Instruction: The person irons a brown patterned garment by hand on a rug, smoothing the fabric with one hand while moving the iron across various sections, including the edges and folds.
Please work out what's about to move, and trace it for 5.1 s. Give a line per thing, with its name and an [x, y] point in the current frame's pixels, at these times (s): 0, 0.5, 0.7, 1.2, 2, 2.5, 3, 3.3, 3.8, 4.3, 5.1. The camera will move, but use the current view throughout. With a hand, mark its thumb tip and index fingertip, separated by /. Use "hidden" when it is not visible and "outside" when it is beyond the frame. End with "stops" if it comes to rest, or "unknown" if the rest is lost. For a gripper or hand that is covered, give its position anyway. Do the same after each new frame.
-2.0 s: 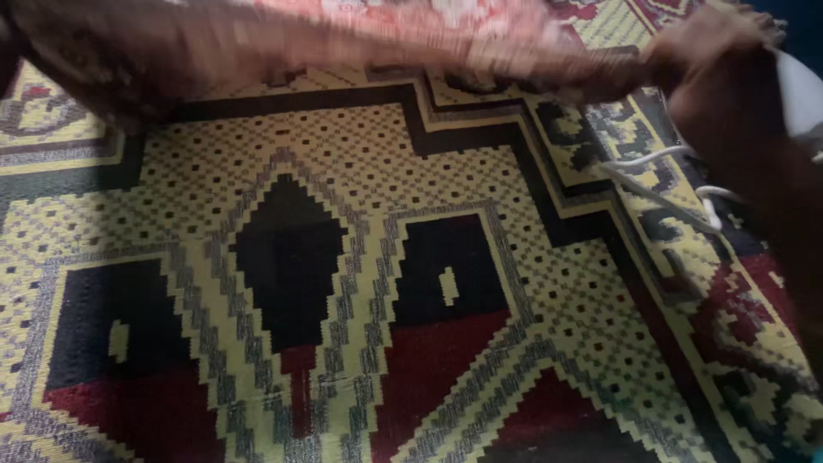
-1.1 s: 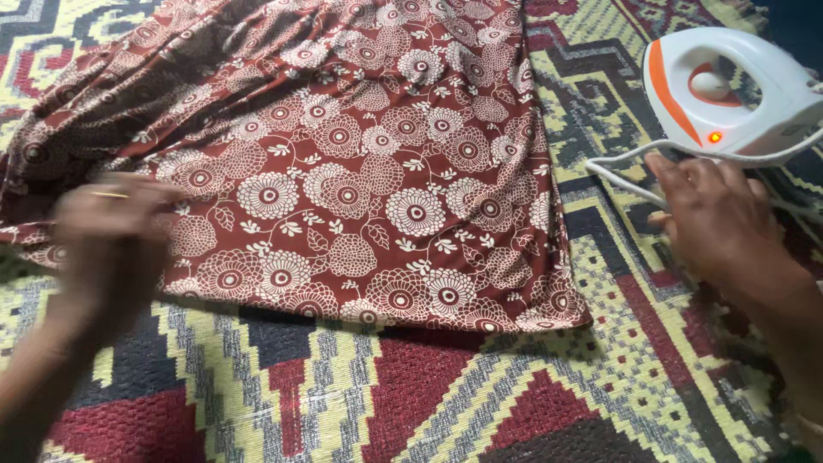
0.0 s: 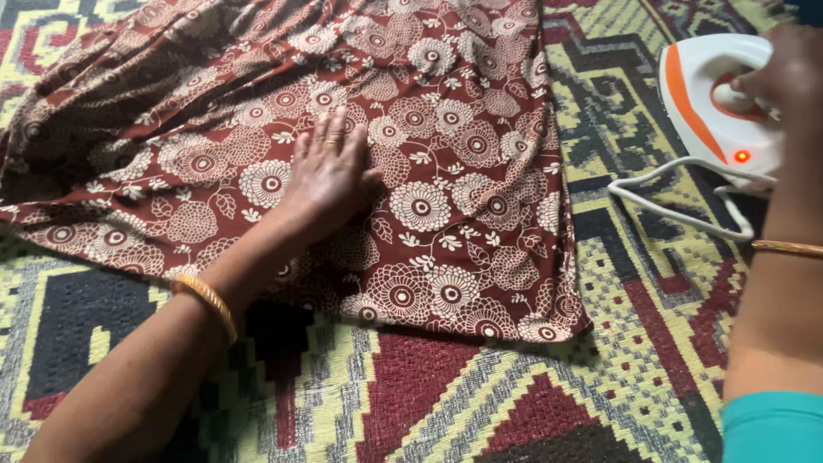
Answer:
white and orange electric iron: [733, 105] [549, 148] [518, 125] [476, 129] [464, 124] [369, 205] [510, 280] [520, 160] [519, 80] [518, 80] [567, 245]
left hand: [389, 170]/[368, 117] [368, 158]/[348, 119] [345, 142]/[323, 104] [309, 126]/[284, 93] [277, 111]/[262, 81] [265, 112]/[260, 80] [268, 114]/[262, 83] [295, 122]/[284, 124] [568, 295]/[585, 286] [625, 339]/[624, 331] [294, 171]/[279, 134]
right hand: [697, 69]/[719, 33] [547, 128]/[542, 78] [512, 105]/[503, 53] [474, 119]/[452, 71] [462, 114]/[458, 72] [359, 180]/[351, 161] [501, 267]/[472, 233] [523, 138]/[525, 110] [516, 76]/[509, 40] [520, 76]/[511, 31] [568, 227]/[541, 200]

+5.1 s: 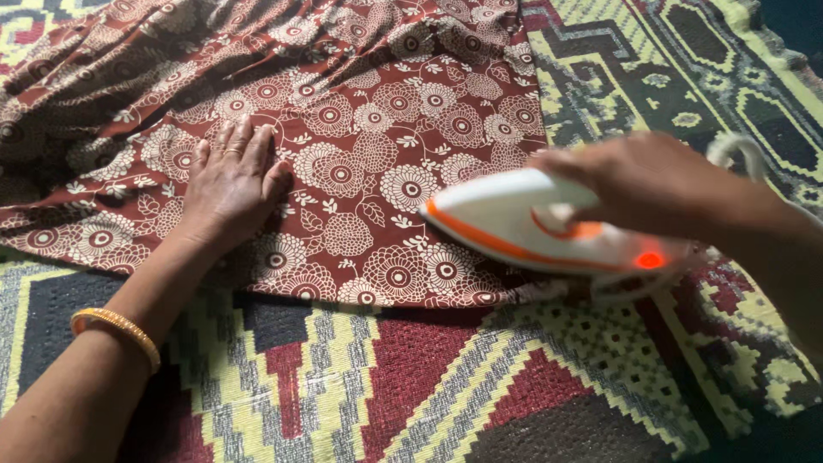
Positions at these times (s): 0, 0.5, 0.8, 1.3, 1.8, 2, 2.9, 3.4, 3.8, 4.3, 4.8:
white and orange electric iron: [559, 225] [718, 305] [593, 196] [419, 168] [419, 168] [420, 169] [416, 209] [414, 210] [412, 219] [494, 289] [519, 249]
left hand: [282, 162]/[265, 125] [282, 165]/[262, 126] [282, 164]/[262, 126] [282, 161]/[262, 123] [316, 148]/[320, 127] [421, 113]/[435, 97] [441, 186]/[455, 154] [443, 188]/[456, 156] [445, 197]/[446, 131] [533, 264]/[529, 184] [582, 212]/[572, 156]
right hand: [560, 208]/[532, 182] [705, 297]/[670, 232] [625, 199]/[628, 120] [492, 126]/[465, 95] [554, 187]/[568, 184] [574, 174]/[585, 174] [602, 171]/[582, 171] [582, 309]/[551, 297] [582, 192]/[575, 199] [579, 194]/[587, 188] [585, 198]/[588, 192]

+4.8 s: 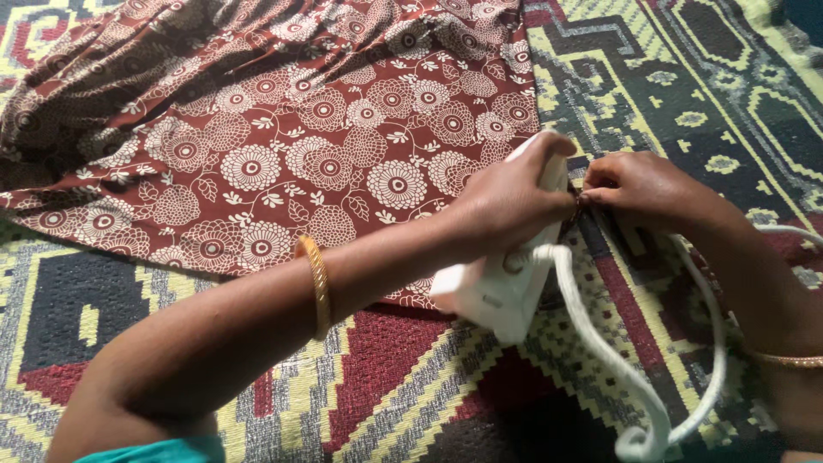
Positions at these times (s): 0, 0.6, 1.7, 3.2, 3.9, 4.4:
white and orange electric iron: [508, 244] [542, 204] [592, 230] [554, 163] [582, 184] [570, 189]
left hand: [573, 208]/[567, 152] [543, 119]/[528, 93] [279, 141]/[266, 104] [277, 146]/[266, 110] stops
right hand: [588, 196]/[592, 190] [622, 141]/[616, 116] [605, 203]/[597, 146] [553, 124]/[547, 82] [571, 150]/[581, 94] [550, 150]/[579, 137]

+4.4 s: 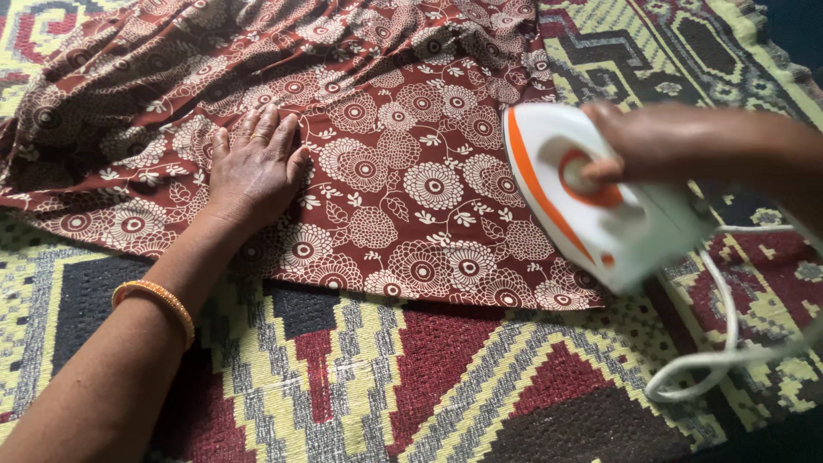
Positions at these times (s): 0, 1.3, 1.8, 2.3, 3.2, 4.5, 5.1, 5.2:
white and orange electric iron: [602, 193] [520, 88] [412, 160] [517, 92] [476, 213] [551, 209] [595, 154] [587, 127]
left hand: [301, 150]/[288, 112] [298, 143]/[293, 108] [290, 141]/[287, 108] [293, 138]/[289, 109] [291, 141]/[287, 110] [292, 144]/[288, 112] [353, 171]/[338, 126] [355, 180]/[345, 136]
right hand: [581, 155]/[604, 143] [497, 82]/[490, 41] [396, 156]/[376, 131] [493, 83]/[489, 49] [483, 233]/[429, 204] [530, 184]/[512, 141] [588, 134]/[592, 100] [579, 106]/[585, 70]

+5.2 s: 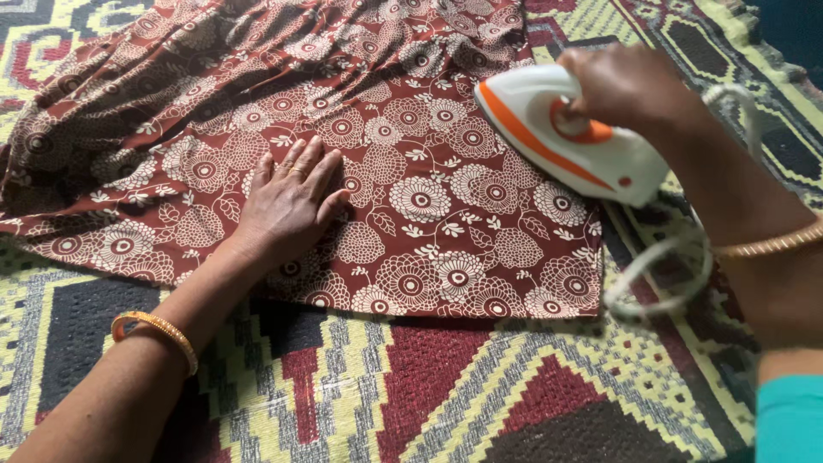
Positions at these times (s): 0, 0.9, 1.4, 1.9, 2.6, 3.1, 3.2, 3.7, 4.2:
white and orange electric iron: [575, 132] [620, 258] [616, 185] [642, 253] [577, 148] [573, 187] [590, 226] [586, 207] [569, 153]
left hand: [343, 193]/[332, 149] [274, 157]/[263, 121] stops
right hand: [565, 112]/[570, 76] [617, 241]/[600, 204] [611, 167]/[609, 103] [629, 225]/[608, 179] [563, 116]/[547, 71] [553, 138]/[556, 115] [565, 177]/[565, 144] [578, 165]/[564, 131] [563, 107]/[555, 82]

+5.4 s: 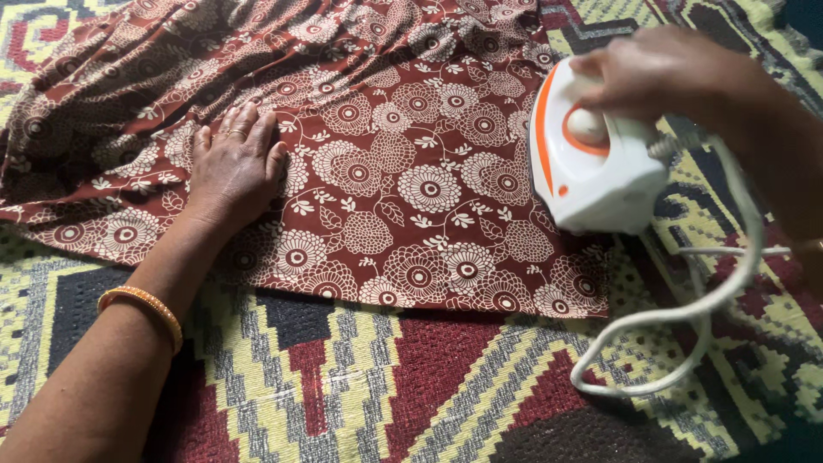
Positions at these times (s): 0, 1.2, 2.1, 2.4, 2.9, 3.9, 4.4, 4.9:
brown floral patterned garment: [332, 141] [332, 141] [332, 141] [332, 141] [332, 141] [332, 137] [353, 134] [318, 149]
white and orange electric iron: [595, 148] [437, 220] [613, 183] [620, 168] [655, 196] [682, 124] stops
left hand: [278, 145]/[266, 107] [278, 143]/[270, 109] [278, 146]/[271, 113] [278, 146]/[270, 112] [275, 146]/[266, 113] [269, 143]/[260, 134] [177, 113]/[158, 113] unknown
right hand: [586, 103]/[576, 67] [427, 182]/[376, 125] [605, 140]/[599, 89] [593, 119]/[604, 81] [650, 161]/[658, 113] [663, 272]/[667, 276] [625, 244]/[606, 231] [528, 353]/[531, 356]

